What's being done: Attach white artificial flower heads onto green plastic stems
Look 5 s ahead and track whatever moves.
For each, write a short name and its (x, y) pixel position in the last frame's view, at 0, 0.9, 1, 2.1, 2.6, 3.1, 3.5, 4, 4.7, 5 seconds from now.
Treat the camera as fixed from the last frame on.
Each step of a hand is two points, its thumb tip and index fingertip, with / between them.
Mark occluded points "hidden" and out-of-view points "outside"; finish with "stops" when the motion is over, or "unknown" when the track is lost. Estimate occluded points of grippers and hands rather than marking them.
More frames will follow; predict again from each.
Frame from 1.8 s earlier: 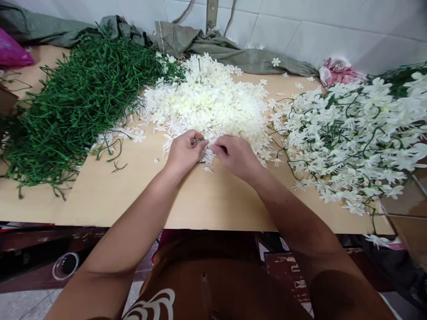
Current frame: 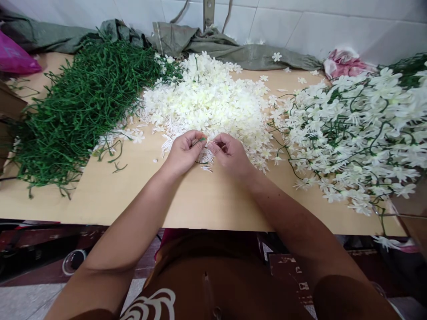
green plastic stem: (201, 141) (202, 141) (202, 141) (205, 151) (204, 148) (196, 163) (194, 170) stops
white artificial flower head: (209, 143) (212, 143) (212, 142) (215, 150) (214, 148) (211, 151) (213, 148) (214, 149) (215, 146) (216, 145)
left hand: (206, 143)/(205, 142) (209, 145)/(205, 144) (212, 144)/(205, 143) (209, 157)/(209, 155) (209, 151)/(207, 149) (209, 143)/(204, 153) (217, 143)/(204, 158) (218, 147)/(203, 159) (218, 142)/(208, 157) (215, 140)/(209, 154)
right hand: (205, 145)/(214, 149) (209, 145)/(214, 154) (211, 145)/(217, 152) (209, 142)/(220, 151) (203, 154)/(208, 146) (214, 141)/(225, 153) (210, 143)/(228, 155) (209, 149)/(222, 159) (212, 145)/(217, 156) (215, 143)/(220, 152)

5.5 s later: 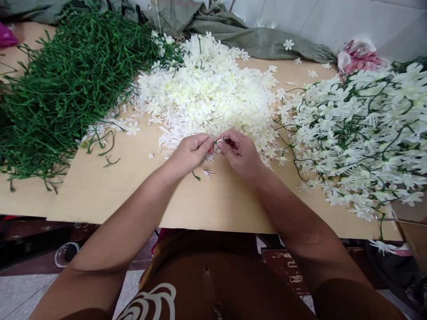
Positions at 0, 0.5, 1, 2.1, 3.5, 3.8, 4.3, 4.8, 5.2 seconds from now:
green plastic stem: (195, 168) (198, 169) (216, 127) (168, 136) (186, 149) stops
white artificial flower head: (218, 142) (220, 143) (238, 132) (205, 154) (202, 167) (203, 168) stops
left hand: (220, 140)/(209, 154) (227, 140)/(209, 155) (213, 129)/(213, 134) (143, 89)/(156, 113) (200, 130)/(194, 132) (203, 132)/(196, 134) (204, 134)/(199, 134) (205, 133)/(199, 129) (203, 133)/(199, 129)
right hand: (215, 142)/(219, 146) (214, 145)/(227, 153) (233, 125)/(240, 137) (217, 140)/(218, 140) (211, 127)/(213, 127) (212, 131)/(213, 132) (210, 130)/(211, 137) (211, 129)/(213, 131) (209, 130)/(211, 133)

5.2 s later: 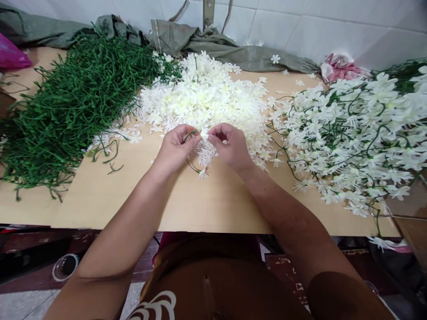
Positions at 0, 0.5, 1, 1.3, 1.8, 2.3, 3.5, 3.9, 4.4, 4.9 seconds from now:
left hand: (201, 139)/(197, 135) (203, 139)/(196, 134) (205, 143)/(196, 136) (203, 140)/(197, 136) (205, 140)/(195, 136) (205, 138)/(194, 139) (200, 140)/(198, 143) stops
right hand: (207, 136)/(209, 138) (206, 137)/(207, 143) (205, 136)/(206, 143) (207, 137)/(207, 143) (206, 137)/(207, 144) (206, 137)/(206, 144) (203, 136)/(206, 145) (201, 135)/(212, 145) (205, 130)/(215, 139) (201, 138)/(210, 149)

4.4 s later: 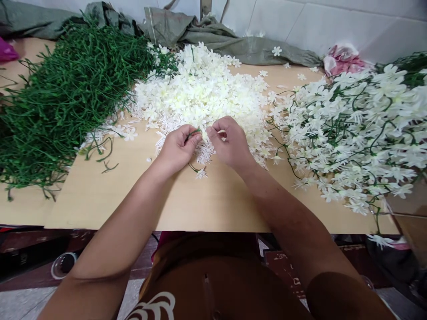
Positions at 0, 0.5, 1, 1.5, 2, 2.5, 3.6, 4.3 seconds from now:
white artificial flower head: (205, 132) (203, 133) (203, 134) (203, 136) (202, 138) (203, 141) (210, 134) (209, 134)
left hand: (200, 137)/(195, 142) (203, 137)/(197, 140) (205, 132)/(195, 148) (207, 130)/(194, 149) (206, 134)/(194, 152) (201, 141)/(195, 154) (206, 131)/(202, 145) (206, 133)/(203, 144)
right hand: (203, 127)/(213, 136) (198, 136)/(209, 147) (200, 131)/(220, 143) (199, 135)/(213, 146) (200, 140)/(205, 152) (201, 144)/(208, 155) (209, 131)/(214, 132) (204, 140)/(216, 136)

